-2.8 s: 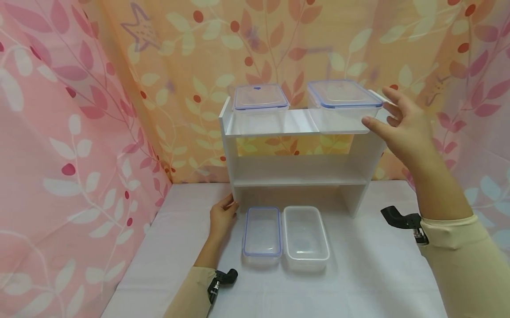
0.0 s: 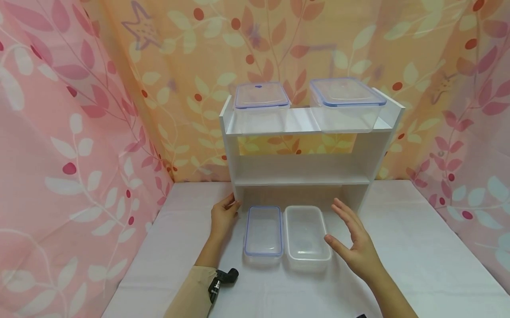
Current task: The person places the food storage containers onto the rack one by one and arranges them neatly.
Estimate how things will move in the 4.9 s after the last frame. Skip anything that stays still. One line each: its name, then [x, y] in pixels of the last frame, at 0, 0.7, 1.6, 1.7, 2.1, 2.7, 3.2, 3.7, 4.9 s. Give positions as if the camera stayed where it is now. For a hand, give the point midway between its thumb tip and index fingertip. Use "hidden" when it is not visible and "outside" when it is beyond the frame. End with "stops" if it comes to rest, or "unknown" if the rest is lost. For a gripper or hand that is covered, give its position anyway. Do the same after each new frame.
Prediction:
clear food container with white-rimmed lid: [308, 236] [308, 236] [308, 236] [308, 236] [307, 236] [307, 236] [308, 235] [310, 232] [295, 223]
right hand: [329, 224] [321, 235] [315, 248] [315, 248] [314, 249] [313, 248] [313, 248] [316, 246] [306, 235]

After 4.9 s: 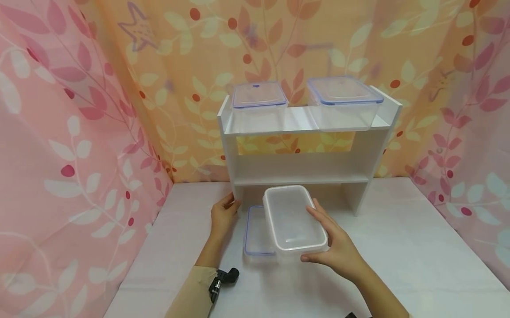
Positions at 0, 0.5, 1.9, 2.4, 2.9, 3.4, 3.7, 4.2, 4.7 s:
clear food container with white-rimmed lid: [294, 222] [292, 201] [276, 170] [271, 164] [266, 160] [263, 160] stops
right hand: [305, 234] [304, 212] [283, 173] [278, 165] [272, 160] [270, 159] stops

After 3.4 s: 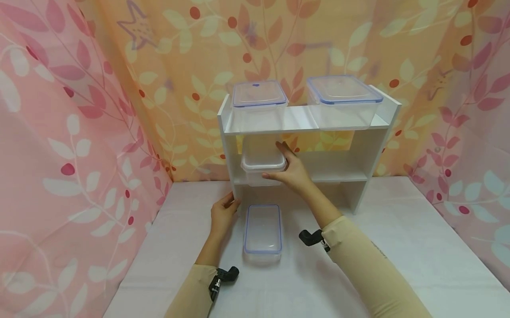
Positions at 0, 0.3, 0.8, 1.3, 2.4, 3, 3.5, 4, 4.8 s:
right hand: [269, 158] [267, 158] [266, 158] [266, 158] [270, 161] [273, 171] [273, 183] [273, 200] [271, 218]

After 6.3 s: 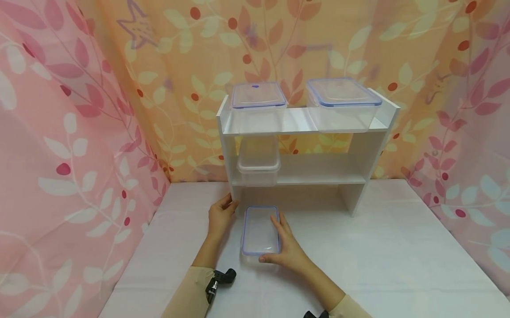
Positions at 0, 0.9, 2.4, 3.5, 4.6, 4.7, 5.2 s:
small clear food container with blue-rimmed lid: [261, 234] [260, 234] [260, 230] [272, 225] [314, 214] [317, 211] [329, 197]
right hand: [265, 238] [266, 244] [264, 238] [279, 235] [324, 228] [328, 225] [339, 209]

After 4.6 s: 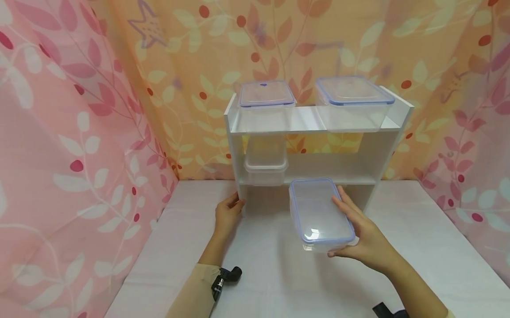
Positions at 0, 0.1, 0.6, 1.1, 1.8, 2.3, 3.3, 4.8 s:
small clear food container with blue-rimmed lid: [321, 215] [325, 212] [338, 198] [345, 186] [343, 170] [342, 164] [335, 159] [334, 159]
right hand: [331, 229] [336, 227] [348, 211] [355, 197] [353, 178] [351, 169] [344, 161] [343, 160]

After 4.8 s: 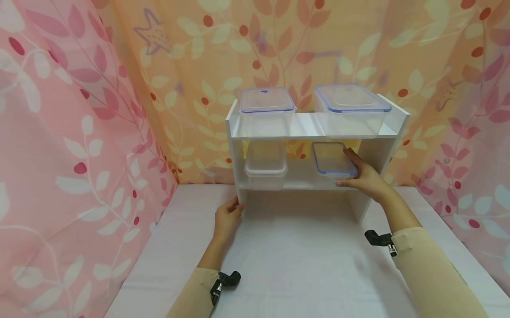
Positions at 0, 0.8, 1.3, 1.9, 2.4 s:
right hand: [341, 165] [342, 167] [349, 169] [353, 183] [356, 197]

